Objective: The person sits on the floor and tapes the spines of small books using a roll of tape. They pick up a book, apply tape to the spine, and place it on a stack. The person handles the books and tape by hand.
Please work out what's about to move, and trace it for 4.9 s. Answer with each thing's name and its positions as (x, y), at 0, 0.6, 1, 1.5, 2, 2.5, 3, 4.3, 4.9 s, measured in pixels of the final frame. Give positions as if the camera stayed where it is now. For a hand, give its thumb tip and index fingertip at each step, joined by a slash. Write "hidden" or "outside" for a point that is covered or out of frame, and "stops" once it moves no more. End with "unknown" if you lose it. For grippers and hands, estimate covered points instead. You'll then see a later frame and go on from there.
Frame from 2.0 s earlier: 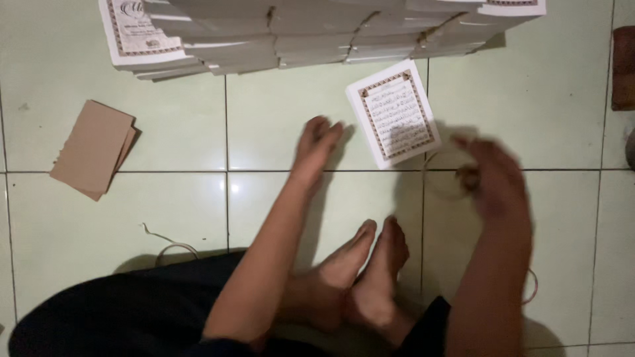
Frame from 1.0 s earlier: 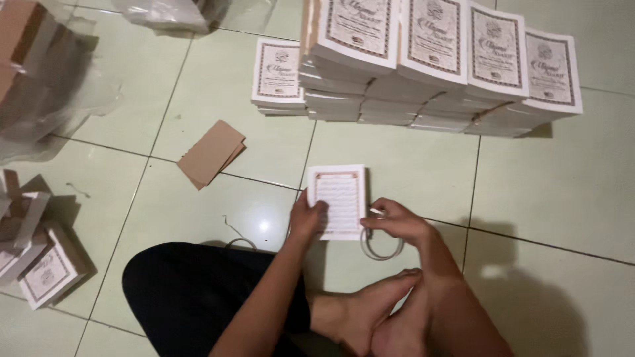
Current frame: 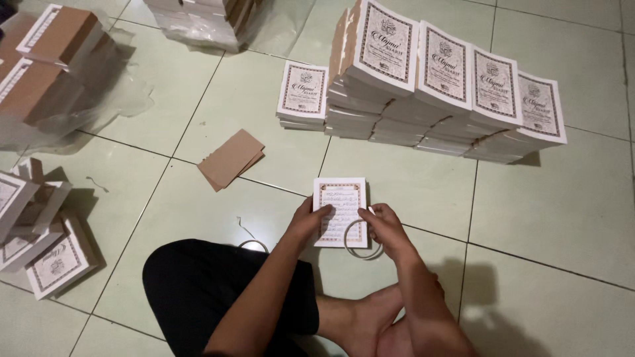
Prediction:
thin roll of white tape: (363, 238) (359, 237) (379, 279) (382, 298) (357, 291) (379, 273) (381, 269) (396, 266) (376, 262)
left hand: (337, 212)/(324, 203) (343, 232)/(318, 211) (326, 253)/(316, 235) (329, 250)/(317, 241) (322, 249)/(303, 226) (366, 280)/(362, 271) (334, 224)/(304, 210) (348, 237)/(346, 227) (371, 254)/(370, 251)
right hand: (358, 214)/(367, 217) (359, 216)/(366, 220) (396, 260)/(388, 264) (410, 280)/(404, 282) (389, 285)/(381, 272) (382, 250)/(388, 248) (379, 256)/(392, 249) (395, 258)/(403, 248) (371, 271)/(371, 254)

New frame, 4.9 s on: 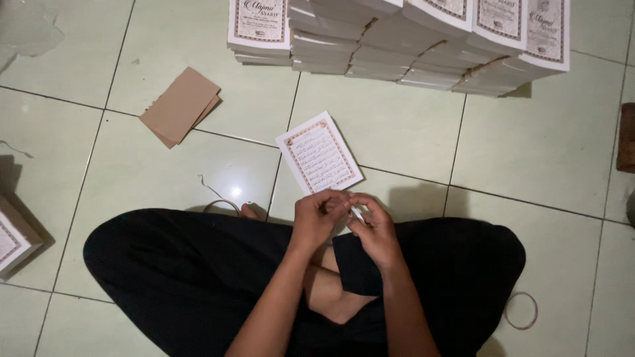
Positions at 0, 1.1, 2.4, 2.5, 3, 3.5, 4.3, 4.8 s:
left hand: (351, 209)/(351, 206) (349, 201)/(348, 209) (323, 123)/(326, 121) (323, 123)/(327, 122) (323, 122)/(327, 122) (325, 119)/(323, 114) (342, 150)/(339, 134) (358, 181)/(347, 144)
right hand: (352, 225)/(351, 207) (365, 228)/(374, 198) (369, 198)/(368, 199) (370, 198)/(368, 199) (370, 199)/(368, 201) (370, 196)/(368, 200) (364, 187)/(376, 187) (362, 189)/(366, 186)

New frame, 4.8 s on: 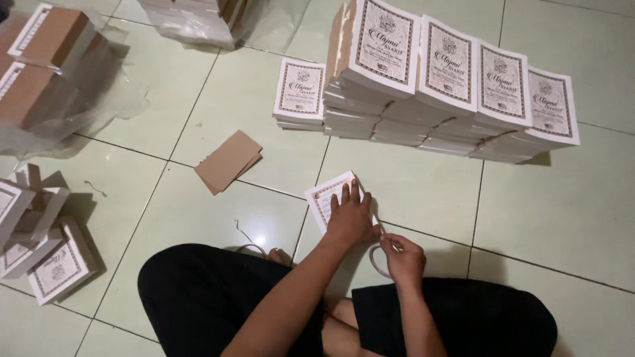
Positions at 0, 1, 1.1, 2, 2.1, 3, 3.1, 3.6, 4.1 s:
small white book with ornate border: (335, 203) (334, 205) (335, 204) (340, 212) (338, 206) (253, 110) (257, 78) (300, 87) (299, 78)
thin roll of white tape: (385, 260) (386, 254) (387, 250) (461, 206) (452, 219) (411, 277) (412, 278) (405, 278) (403, 274)
left hand: (379, 236)/(369, 200) (381, 240)/(369, 207) (381, 240)/(369, 207) (371, 244)/(374, 211) (369, 235)/(374, 213) (215, 129)/(209, 115) (223, 112)/(213, 108) (299, 138)/(277, 100) (300, 124)/(279, 91)
right hand: (383, 244)/(387, 241) (384, 246)/(386, 242) (384, 246)/(386, 242) (506, 266)/(497, 247) outside (427, 266)/(430, 261) (428, 266)/(429, 262) (416, 264)/(416, 261) (415, 263)/(416, 257)

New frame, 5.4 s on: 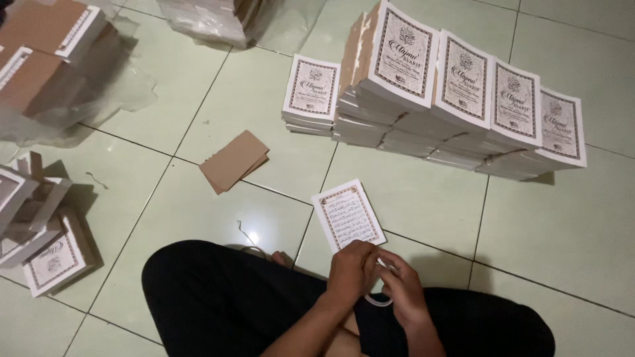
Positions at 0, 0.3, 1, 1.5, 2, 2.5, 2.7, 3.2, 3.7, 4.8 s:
thin roll of white tape: (378, 289) (383, 279) (377, 281) (379, 268) (381, 265) (381, 266) (381, 267) (380, 270) stops
left hand: (375, 259)/(377, 261) (376, 258)/(379, 250) (382, 275)/(381, 255) (371, 235)/(374, 231) (358, 186)/(360, 185) stops
right hand: (380, 272)/(377, 254) (385, 272)/(380, 259) (379, 276)/(379, 256) (382, 262)/(381, 258) (386, 251)/(385, 250) stops

